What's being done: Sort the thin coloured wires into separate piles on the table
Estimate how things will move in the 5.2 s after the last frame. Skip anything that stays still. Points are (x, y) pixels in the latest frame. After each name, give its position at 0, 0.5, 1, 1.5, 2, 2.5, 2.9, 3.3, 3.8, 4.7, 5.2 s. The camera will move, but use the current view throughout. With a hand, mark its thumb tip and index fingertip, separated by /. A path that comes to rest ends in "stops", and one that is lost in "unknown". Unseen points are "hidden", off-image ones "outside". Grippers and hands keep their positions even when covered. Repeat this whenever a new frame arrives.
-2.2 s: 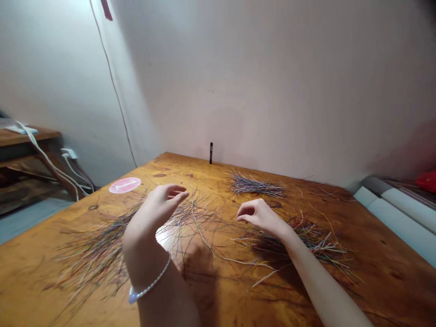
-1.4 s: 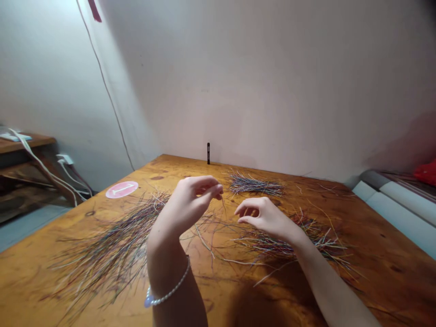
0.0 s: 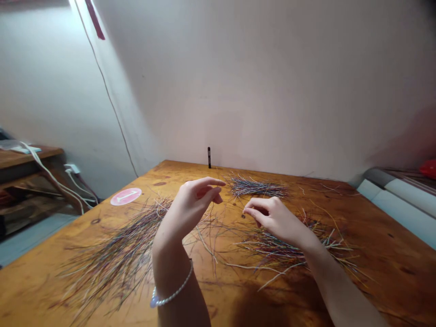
thin brownish wire: (211, 216) (209, 218) (206, 220) (202, 221) (195, 229) (199, 230) (235, 196) (252, 210) (252, 208) (254, 202) (260, 197)
left hand: (218, 190)/(227, 188) (225, 189)/(233, 189) (221, 187)/(228, 188) (215, 181)/(222, 179) (222, 181)/(226, 183) (228, 184)/(229, 188) (238, 195)/(237, 202) (253, 209)/(254, 218) (253, 206)/(254, 219) (253, 205)/(256, 215) (258, 197)/(263, 200)
right hand: (246, 210)/(247, 220) (244, 212)/(243, 220) (245, 208)/(246, 219) (244, 210)/(247, 220) (244, 210)/(246, 220) (244, 210)/(246, 220) (256, 203)/(253, 186) (262, 207)/(252, 200) (262, 205)/(250, 196) (260, 206)/(256, 209) (263, 200)/(261, 211)

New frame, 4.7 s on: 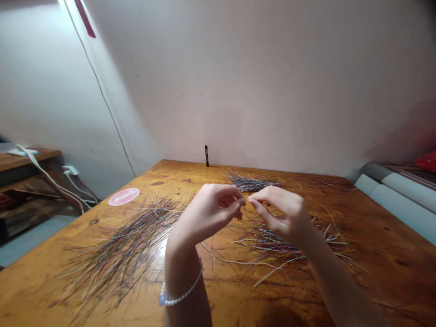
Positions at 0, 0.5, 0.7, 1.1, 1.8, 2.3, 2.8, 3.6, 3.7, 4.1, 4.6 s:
thin brownish wire: (247, 200) (252, 195) (253, 192) (253, 191) (254, 190) (252, 191) (249, 193) (248, 190) (249, 190) (254, 190) (252, 192)
left hand: (246, 203)/(249, 213) (250, 195)/(256, 198) (250, 190)/(255, 190) (251, 187)/(255, 188) (251, 188)/(255, 190) (249, 189)/(249, 191) (245, 190)/(249, 193) (243, 189)/(246, 192) (244, 188)/(246, 193) (250, 189)/(252, 191) (246, 192)/(250, 197)
right hand: (253, 204)/(249, 207) (255, 197)/(254, 208) (255, 198)/(255, 207) (254, 198)/(254, 209) (254, 197)/(244, 210) (254, 195)/(243, 210) (248, 204)/(241, 205) (252, 196)/(249, 195) (254, 195)/(250, 195) (258, 194)/(255, 195) (257, 192)/(257, 198)

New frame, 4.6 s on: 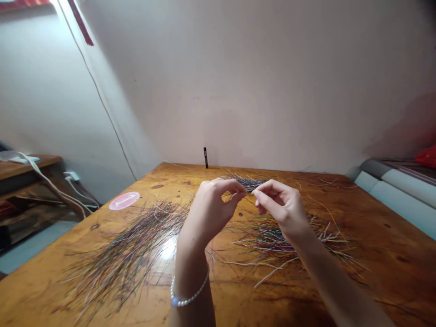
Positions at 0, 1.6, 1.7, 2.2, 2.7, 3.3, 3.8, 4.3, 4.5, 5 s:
thin brownish wire: (249, 193) (242, 189) (242, 189) (195, 200) hidden hidden hidden hidden hidden hidden
thin yellow-orange wire: hidden hidden hidden hidden hidden (188, 203) (234, 204) (253, 195) (251, 192) (194, 187)
left hand: (243, 193)/(248, 198) (238, 192)/(242, 195) (238, 192)/(242, 194) (198, 188)/(201, 191) (188, 212)/(187, 212) (189, 200)/(187, 201) (231, 210)/(235, 203) (253, 201)/(255, 202) (247, 195)/(248, 195) (191, 171)/(190, 167)
right hand: (254, 192)/(255, 198) (250, 190)/(243, 188) (250, 190)/(242, 188) (240, 221)/(236, 221) (250, 240)/(239, 227) (246, 227)/(240, 232) (245, 208)/(239, 208) (257, 195)/(255, 189) (257, 194)/(252, 191) (253, 225)/(248, 230)

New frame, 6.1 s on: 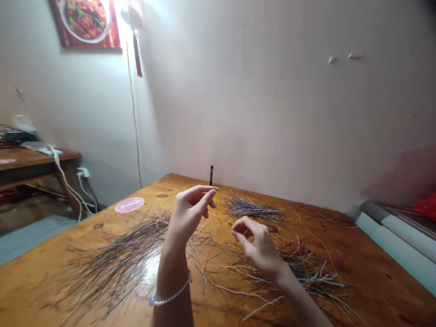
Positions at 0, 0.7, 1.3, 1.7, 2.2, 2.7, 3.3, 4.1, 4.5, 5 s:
thin yellow-orange wire: (217, 194) (246, 217) (247, 227) (253, 216) (257, 196) (262, 193) (251, 195) (251, 196) (253, 198) (248, 197)
left hand: (217, 192)/(219, 192) (243, 218)/(254, 218) (247, 228)/(255, 233) (255, 213)/(257, 228) (257, 198)/(257, 195) (262, 194)/(254, 194) (251, 192)/(242, 194) (254, 196)/(245, 199) (256, 196)/(246, 197) (252, 196)/(244, 198)
right hand: (236, 233)/(234, 236) (252, 224)/(250, 231) (260, 232)/(250, 239) (265, 224)/(258, 229) (266, 202)/(263, 202) (268, 195)/(267, 195) (259, 201)/(262, 192) (259, 204)/(258, 196) (263, 200)/(265, 194) (263, 203)/(261, 192)

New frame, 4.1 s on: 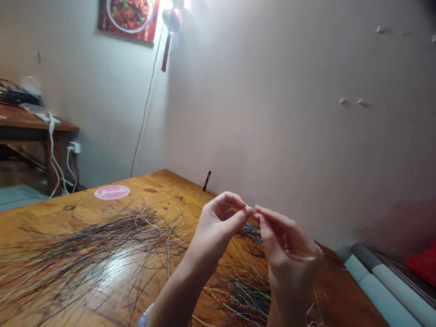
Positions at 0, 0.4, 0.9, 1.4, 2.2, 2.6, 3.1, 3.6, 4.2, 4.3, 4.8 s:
thin yellow-orange wire: (253, 211) (256, 213) (250, 211) (251, 211) (255, 212) (256, 212) (253, 215) (251, 214) (250, 218) stops
left hand: (257, 211)/(246, 212) (259, 211)/(248, 210) (256, 210)/(245, 210) (256, 211)/(246, 212) (255, 207)/(245, 205) (249, 222)/(249, 237) (248, 224)/(250, 230) (247, 219)/(252, 222) (248, 218)/(250, 233) (251, 221)/(252, 238) (245, 220)/(249, 235)
right hand: (260, 221)/(261, 212) (267, 218)/(270, 212) (266, 221)/(267, 208) (266, 220)/(266, 215) (270, 215)/(272, 209) (273, 213)/(275, 209) (266, 214)/(266, 209) (264, 215)/(263, 215) (263, 215)/(266, 219) (263, 217)/(269, 221) (264, 214)/(267, 208)

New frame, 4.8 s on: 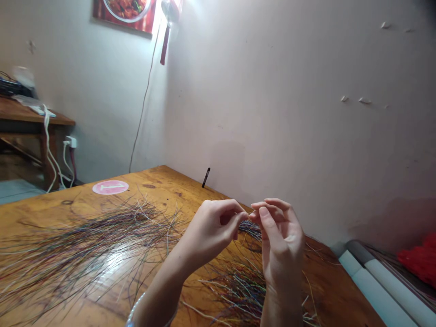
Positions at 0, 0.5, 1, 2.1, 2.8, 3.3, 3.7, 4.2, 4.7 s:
thin yellowish wire: hidden hidden hidden hidden hidden hidden hidden (175, 208) (222, 213)
left hand: (244, 215)/(247, 230) (248, 213)/(249, 227) (248, 216)/(249, 235) (244, 213)/(238, 230) (164, 204)/(164, 209) (158, 214)/(156, 215) (160, 213)/(160, 214) (176, 205)/(175, 209) (221, 215)/(220, 221)
right hand: (263, 210)/(266, 204) (261, 207)/(255, 201) (258, 212)/(257, 213) (258, 210)/(258, 215) (224, 226)/(223, 229) (223, 237)/(220, 236) (215, 246)/(218, 246) (217, 239)/(220, 241) (226, 214)/(224, 216)

